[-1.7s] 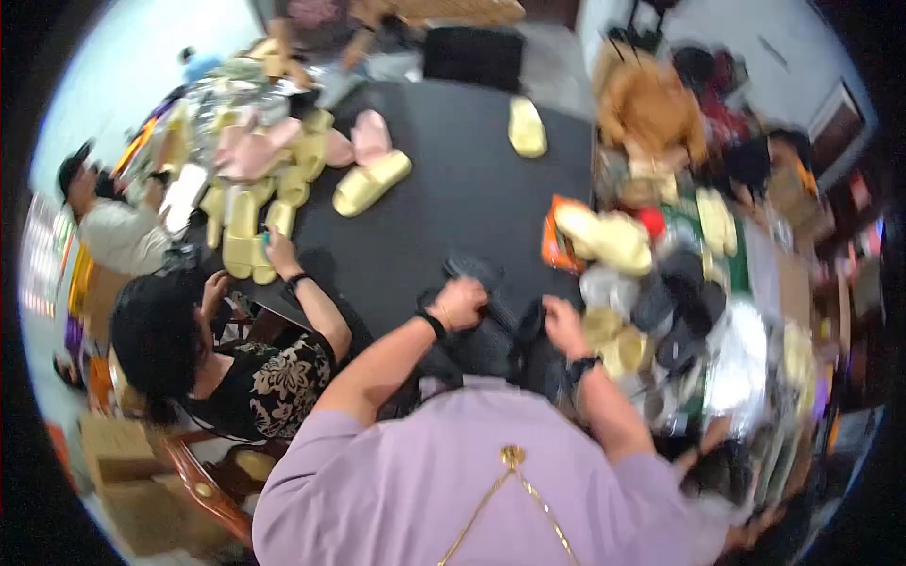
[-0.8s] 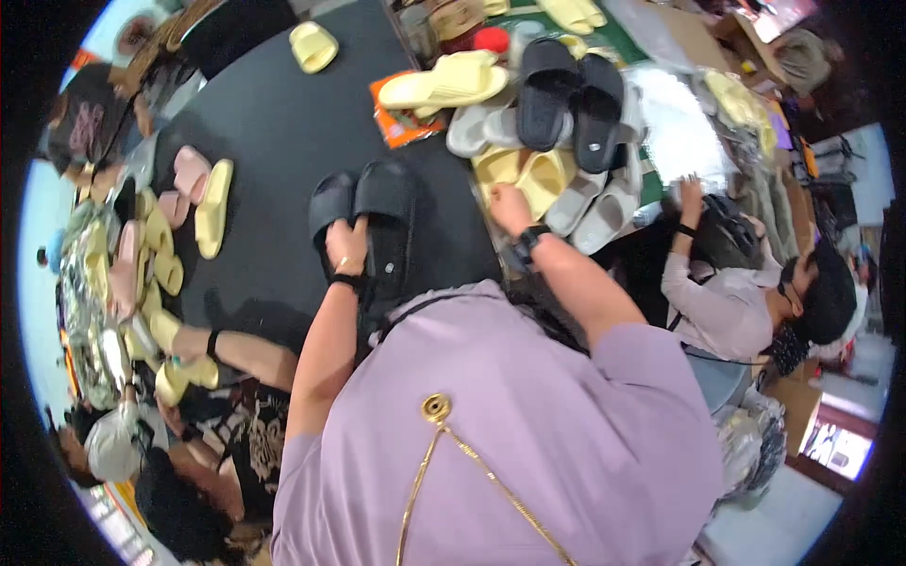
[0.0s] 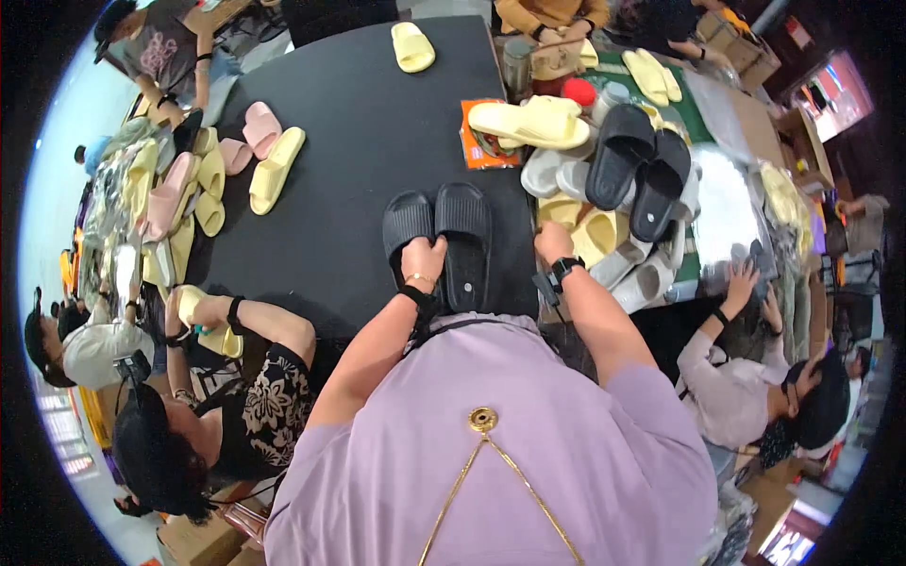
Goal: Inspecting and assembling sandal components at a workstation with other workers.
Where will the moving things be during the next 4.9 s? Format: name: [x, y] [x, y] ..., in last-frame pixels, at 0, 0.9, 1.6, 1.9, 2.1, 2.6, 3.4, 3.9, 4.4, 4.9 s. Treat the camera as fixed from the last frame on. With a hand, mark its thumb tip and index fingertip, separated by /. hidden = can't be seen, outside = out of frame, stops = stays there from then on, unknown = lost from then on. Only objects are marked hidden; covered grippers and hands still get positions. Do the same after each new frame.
thin plastic tag fastener: hidden hidden [498, 239] [490, 242] [484, 259] [420, 247] [418, 267] hidden hidden hidden
left hand: [443, 238]/[430, 250] [453, 250]/[454, 263] [481, 250]/[484, 260] [475, 254]/[475, 261] [465, 273]/[464, 279] [421, 288]/[426, 281] [413, 286]/[418, 280] [411, 278]/[416, 260] [412, 297]/[421, 284] [408, 290]/[414, 280]
right hand: [542, 233]/[541, 233] [494, 247]/[496, 249] [481, 274]/[480, 271] [513, 230]/[511, 221] [504, 245]/[504, 243] [491, 297]/[490, 293] [465, 313]/[465, 312] [467, 273]/[467, 270] [470, 288]/[470, 283] [461, 315]/[460, 313]

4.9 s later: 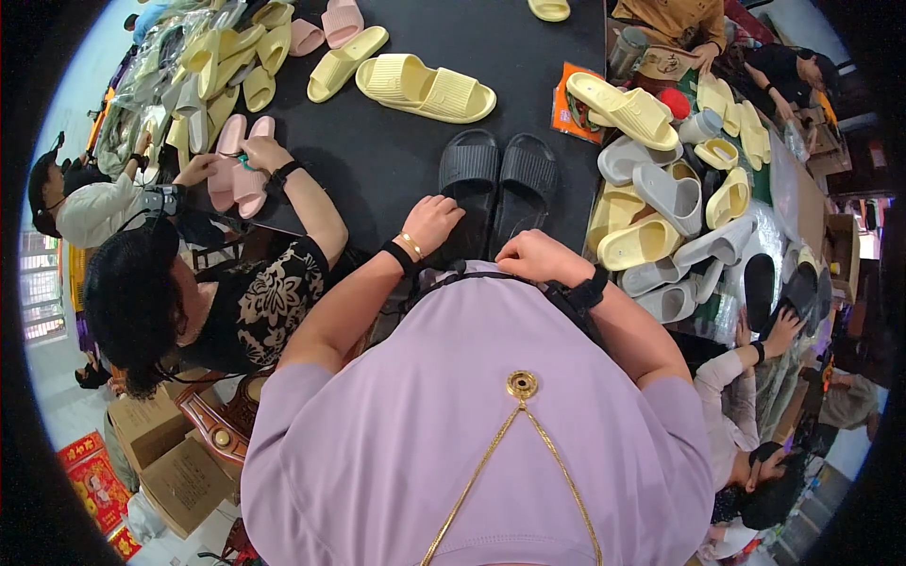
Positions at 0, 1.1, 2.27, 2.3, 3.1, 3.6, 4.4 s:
left hand: [453, 221]/[462, 213] [444, 147]/[438, 150] [466, 130]/[461, 130] [473, 127]/[467, 127] [499, 150]/[498, 145] stops
right hand: [505, 266]/[502, 263] [517, 214]/[519, 187] [550, 140]/[555, 144] [546, 135]/[551, 140] [512, 146]/[510, 146] stops

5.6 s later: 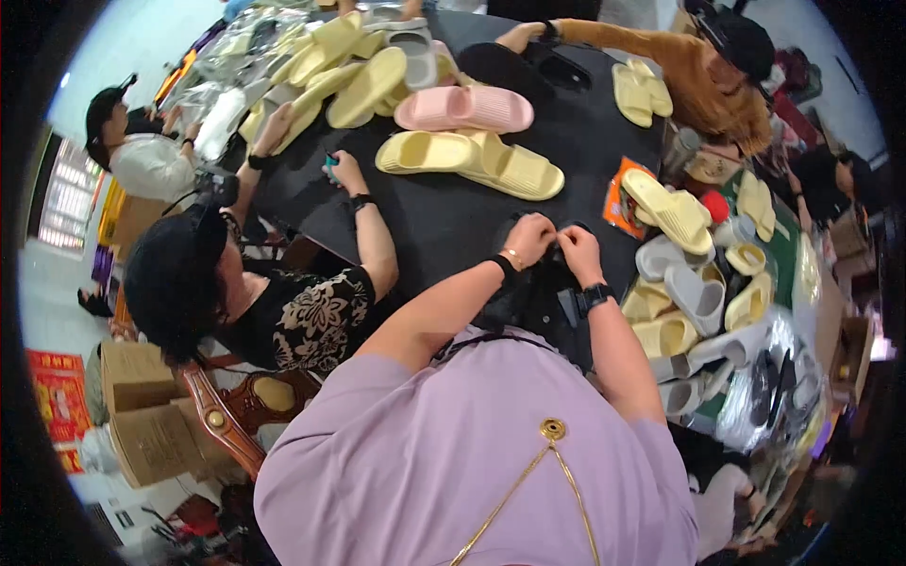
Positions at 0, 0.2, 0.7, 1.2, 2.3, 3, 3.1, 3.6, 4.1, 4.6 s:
pair of black slide sandals: [542, 283] [542, 283] [542, 283] [554, 270] [725, 267] [706, 290] stops
pair of yellow slide sandals: [425, 153] [425, 153] [425, 153] [428, 163] [557, 259] [512, 271] [510, 271] [520, 276] [541, 267] [544, 269]
left hand: [552, 235]/[550, 233] [548, 235]/[546, 234] [539, 206]/[539, 191] [435, 186]/[430, 158] [513, 298]/[539, 276] [484, 241]/[491, 213] [476, 233]/[480, 201] [482, 257]/[475, 237] [524, 242]/[508, 244] [524, 280]/[525, 259]
right hand: [561, 235]/[561, 236] [556, 236]/[558, 237] [571, 245]/[578, 225] [586, 288]/[607, 263] [687, 238]/[695, 229] [558, 289]/[560, 284] [557, 296]/[557, 285] [583, 297]/[585, 276] [585, 290]/[593, 277] [580, 297]/[586, 290]

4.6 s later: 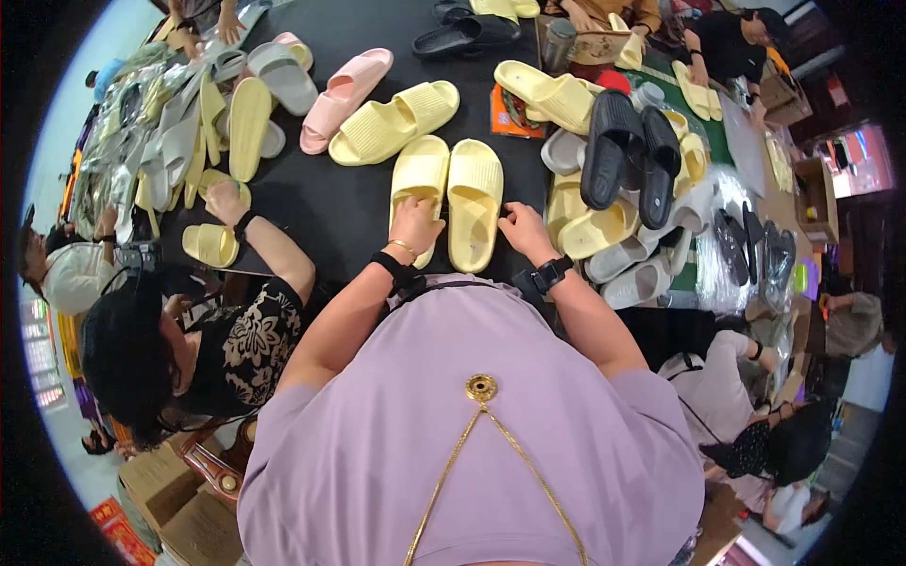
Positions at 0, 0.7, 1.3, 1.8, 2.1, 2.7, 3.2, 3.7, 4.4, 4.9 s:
pair of yellow slide sandals: [447, 202] [444, 203] [452, 190] [632, 130] [615, 132] [603, 154] stops
pair of yellow slide sandals: [395, 122] [395, 122] [393, 122] [397, 124] [398, 132] [439, 156] [447, 214] [453, 213] [459, 213] [464, 213]
left hand: [440, 222]/[433, 201] [419, 200]/[420, 197] [349, 154]/[336, 159] [356, 151]/[356, 156] [358, 164]/[361, 165] [365, 182]/[367, 180] [426, 166]/[398, 140] [424, 215]/[417, 187] unknown
right hand: [504, 218]/[509, 209] [453, 212]/[464, 210] [453, 195]/[461, 194] [645, 142]/[652, 138] [604, 150]/[604, 143] [547, 150]/[538, 152] [511, 161]/[518, 141] [501, 210]/[503, 187] [559, 226]/[562, 222] [551, 221]/[553, 222]

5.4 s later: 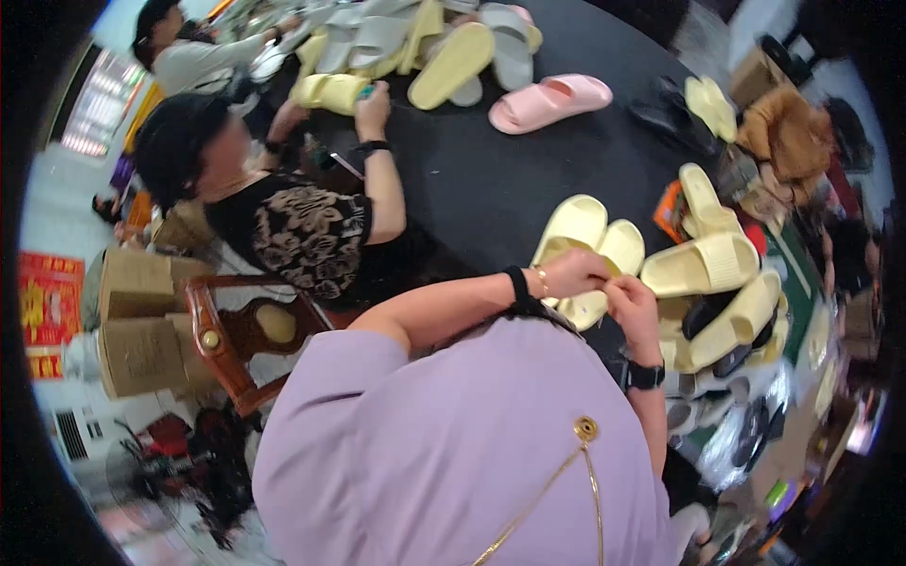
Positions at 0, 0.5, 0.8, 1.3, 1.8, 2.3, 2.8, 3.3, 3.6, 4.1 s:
thin plastic tag fastener: [606, 280] [581, 195] [534, 130] [542, 265] [564, 257] [564, 261] [596, 200] [572, 188] [560, 182] hidden
left hand: [604, 285]/[607, 281] [593, 222]/[593, 229] [556, 160]/[559, 174] [541, 262]/[527, 271] [553, 251]/[539, 260] [557, 255]/[544, 265] [562, 219]/[557, 222] [573, 194]/[567, 175] [558, 182]/[546, 171] [561, 192]/[556, 189]
right hand: [611, 286]/[608, 288] [634, 276]/[629, 280] [627, 264]/[622, 269] [580, 323]/[583, 327] [595, 297]/[598, 307] [595, 300]/[599, 312] [588, 283]/[592, 292] [599, 273]/[598, 261] [638, 249]/[638, 242] [641, 230]/[637, 235]

